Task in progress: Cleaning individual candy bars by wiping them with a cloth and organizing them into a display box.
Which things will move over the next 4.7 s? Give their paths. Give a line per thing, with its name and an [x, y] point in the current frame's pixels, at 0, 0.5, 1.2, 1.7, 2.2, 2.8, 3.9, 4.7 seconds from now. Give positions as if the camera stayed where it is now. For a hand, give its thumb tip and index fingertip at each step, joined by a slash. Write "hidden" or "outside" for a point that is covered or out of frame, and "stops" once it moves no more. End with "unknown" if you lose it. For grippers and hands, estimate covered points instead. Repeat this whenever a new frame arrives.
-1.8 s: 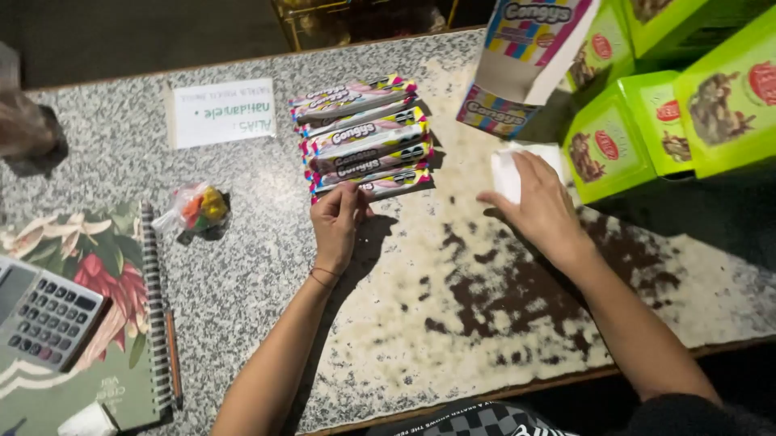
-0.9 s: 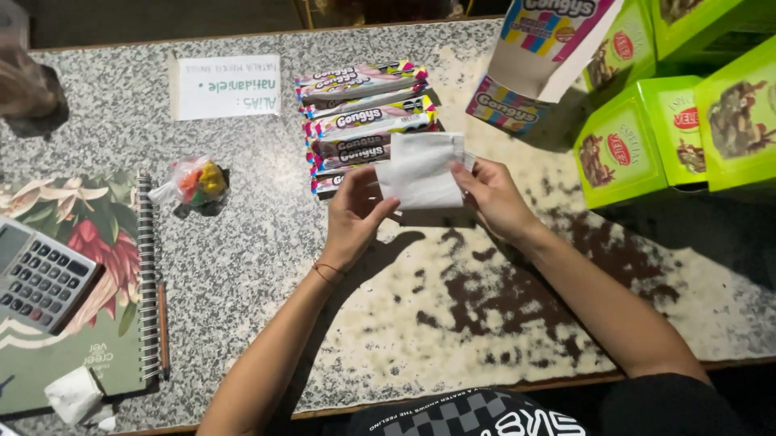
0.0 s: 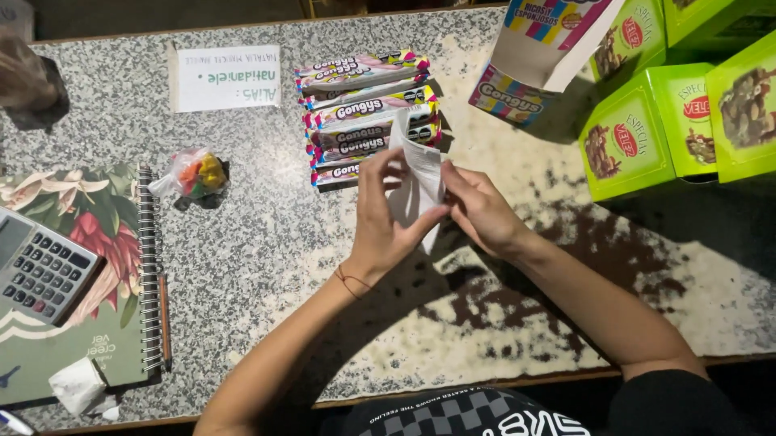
white paper napkin: [417, 179] [420, 117] [431, 95] [444, 122] [422, 156] [419, 151] [399, 120] [487, 157]
left hand: [448, 207]/[396, 143] [396, 149]/[394, 96] [470, 177]/[427, 94] [431, 148]/[422, 152] [386, 119]/[405, 107] [407, 124]/[407, 111] [396, 127]/[381, 96] [366, 138]/[362, 116]
right hand: [440, 153]/[411, 174] [449, 109]/[402, 125] [457, 115]/[435, 112] [469, 102]/[468, 70] [437, 155]/[424, 135] [432, 143]/[415, 131] [444, 139]/[409, 125] [484, 154]/[488, 139]

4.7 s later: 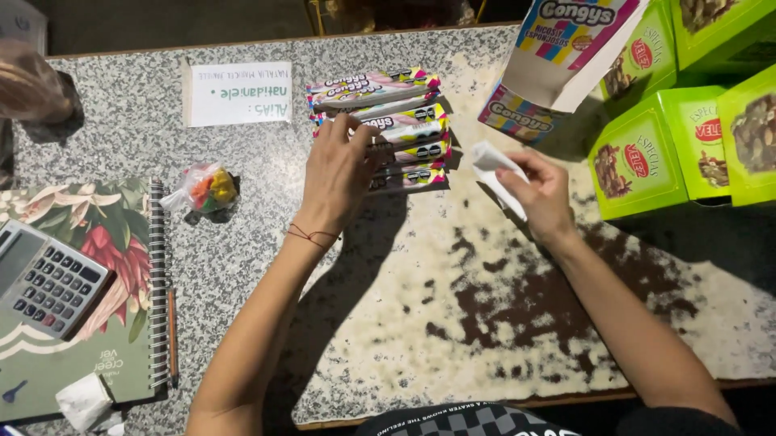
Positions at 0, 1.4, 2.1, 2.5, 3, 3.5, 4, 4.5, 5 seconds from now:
white paper napkin: [497, 176] [388, 144] [410, 193] [420, 136] [417, 164] [409, 167] [411, 205] [384, 175] [384, 223]
Gongys candy bar: [383, 122] [401, 128] [386, 142] [419, 192] [402, 204] [412, 227] [371, 190] [363, 114] [374, 130]
left hand: [376, 156]/[373, 134] [395, 135]/[418, 128] [381, 141]/[398, 122] [414, 193]/[426, 154] [414, 231]/[434, 169] [420, 228]/[433, 167] [344, 107]/[361, 103] [357, 122]/[391, 110] [361, 120]/[390, 126]
right hand: [494, 173]/[498, 158] [409, 175]/[383, 151] [439, 225]/[404, 207] [441, 167]/[420, 138] [449, 188]/[421, 161] [423, 205]/[409, 166] [423, 206]/[397, 175] [401, 195]/[379, 164] [412, 231]/[380, 217]

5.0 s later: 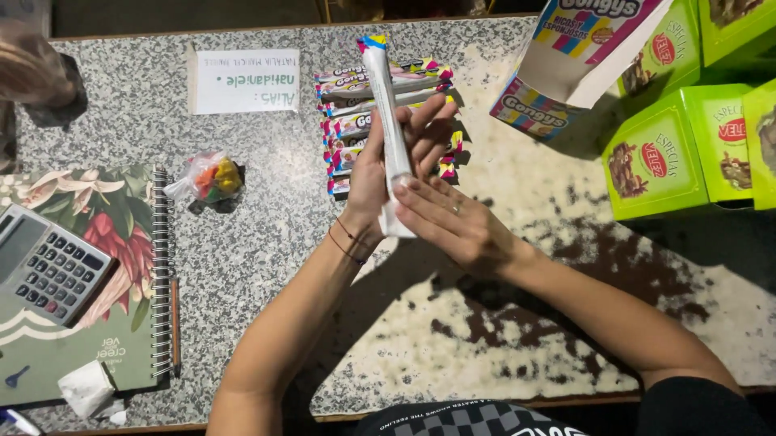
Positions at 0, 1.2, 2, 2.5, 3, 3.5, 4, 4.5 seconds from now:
white paper napkin: [395, 218] [414, 172] [468, 139] [508, 151] [595, 38] [589, 64] [583, 96] [545, 125]
Gongys candy bar: [388, 121] [434, 185] [413, 184] [464, 123] [565, 29] [541, 39] stops
Gongys candy bar: [352, 156] [352, 156] [352, 156] [352, 156] [352, 156] [352, 156] [352, 156] [406, 153]
left hand: [374, 111]/[404, 118] [431, 197]/[438, 152] [408, 187]/[396, 127] [415, 150]/[387, 140] [447, 238]/[453, 240] [446, 240]/[453, 241] [436, 200]/[442, 191] [387, 154]/[391, 150]
right hand: [425, 227]/[391, 212] [439, 192]/[415, 168] [501, 157]/[467, 135] [505, 113]/[510, 101] [580, 4]/[596, 5] outside [591, 98]/[605, 75] [552, 133]/[549, 97]

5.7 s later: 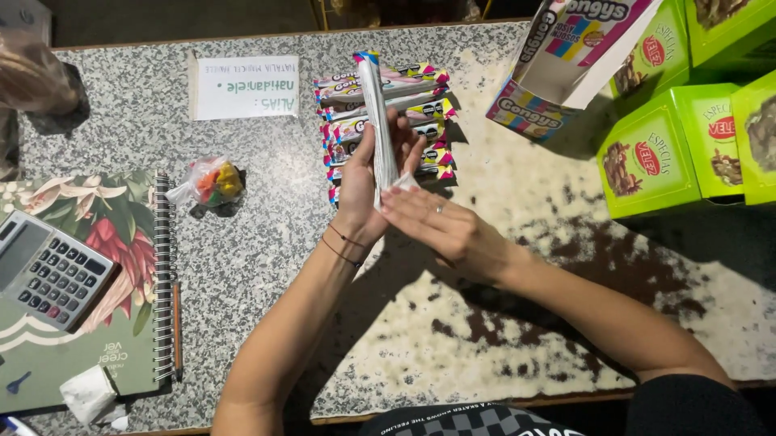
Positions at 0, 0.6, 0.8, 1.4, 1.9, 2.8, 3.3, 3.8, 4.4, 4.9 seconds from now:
white paper napkin: [401, 189] [416, 133] [414, 129] [408, 125] [431, 135] [396, 159] [402, 162] [402, 156] [402, 161] [407, 137]
Gongys candy bar: [377, 127] [409, 157] [419, 164] [429, 201] [398, 126] [370, 125] [361, 127] [400, 130] [395, 193] [409, 210]
left hand: [370, 126]/[399, 113] [405, 158]/[427, 143] [415, 167]/[426, 141] [429, 217]/[422, 130] [414, 133]/[363, 81] [380, 141]/[392, 144] [360, 131]/[377, 132] [386, 144]/[410, 131] [415, 193]/[416, 145] [420, 218]/[414, 126]
right hand: [409, 237]/[382, 214] [417, 187]/[400, 155] [423, 181]/[403, 143] [434, 175]/[406, 129] [434, 155]/[419, 131] [410, 197]/[389, 179] [435, 185]/[401, 180] [413, 189]/[396, 172] [424, 182]/[396, 169] [432, 171]/[408, 146]

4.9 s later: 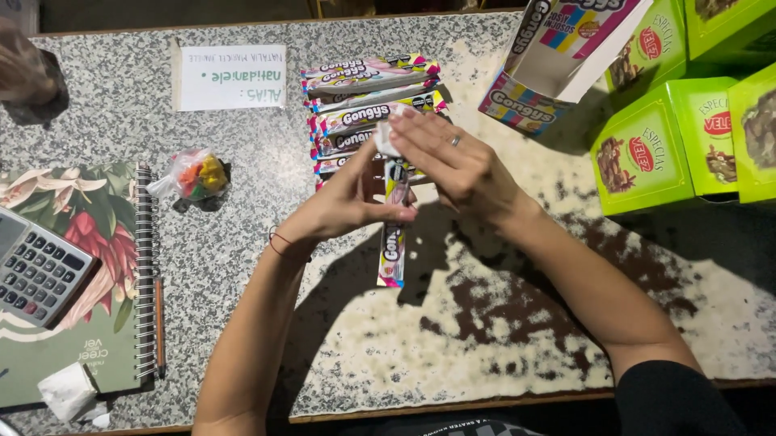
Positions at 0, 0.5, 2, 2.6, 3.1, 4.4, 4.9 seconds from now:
white paper napkin: [390, 131] [449, 124] [624, 54] [652, 31] [621, 28] [399, 144] [414, 111]
Gongys candy bar: [394, 206] [370, 143] [586, 51] [581, 35] stops
Gongys candy bar: [369, 115] [369, 115] [369, 115] [369, 115] [390, 111] [389, 72] [430, 73]
left hand: [406, 215]/[400, 119] [365, 142]/[353, 104] [415, 165]/[412, 142] [410, 171]/[407, 155] [372, 138]/[378, 112] [382, 69]/[419, 56] [429, 102]/[433, 58]
right hand: [416, 166]/[392, 140] [473, 122]/[439, 99] [619, 37]/[608, 20] [639, 5]/outside [627, 12]/[644, 4] [426, 180]/[385, 162] [431, 131]/[405, 124]

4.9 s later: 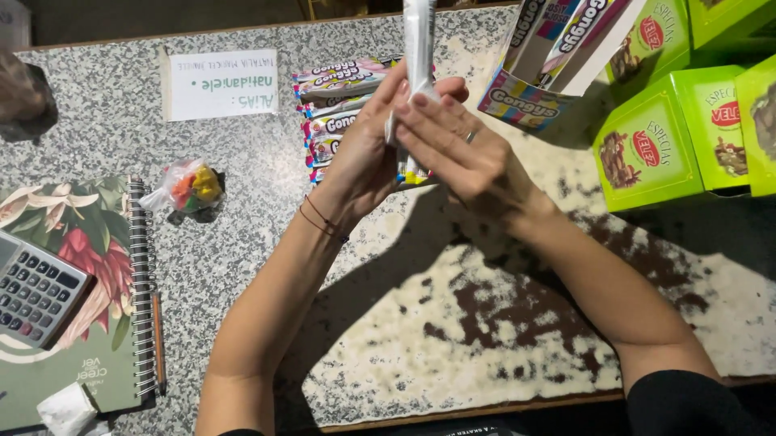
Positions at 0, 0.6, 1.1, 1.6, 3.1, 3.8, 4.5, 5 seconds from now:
white paper napkin: [406, 115] [431, 85] [411, 108] [444, 62] [411, 116] [427, 114] [428, 117] [417, 117]
Gongys candy bar: [418, 79] [424, 99] [423, 152] [428, 155] [364, 55] [403, 66] [421, 125] [433, 174]
left hand: [421, 105]/[424, 58] [423, 109]/[436, 76] [438, 174]/[442, 80] [432, 188]/[439, 101] [387, 84]/[402, 72] [411, 101]/[427, 91] [427, 177]/[422, 87] [436, 173]/[454, 110]
right hand: [425, 135]/[398, 129] [463, 117]/[434, 97] [455, 131]/[419, 109] [497, 101]/[449, 70] [423, 150]/[404, 134] [417, 172]/[397, 165] [427, 167]/[411, 147] [441, 165]/[421, 132]

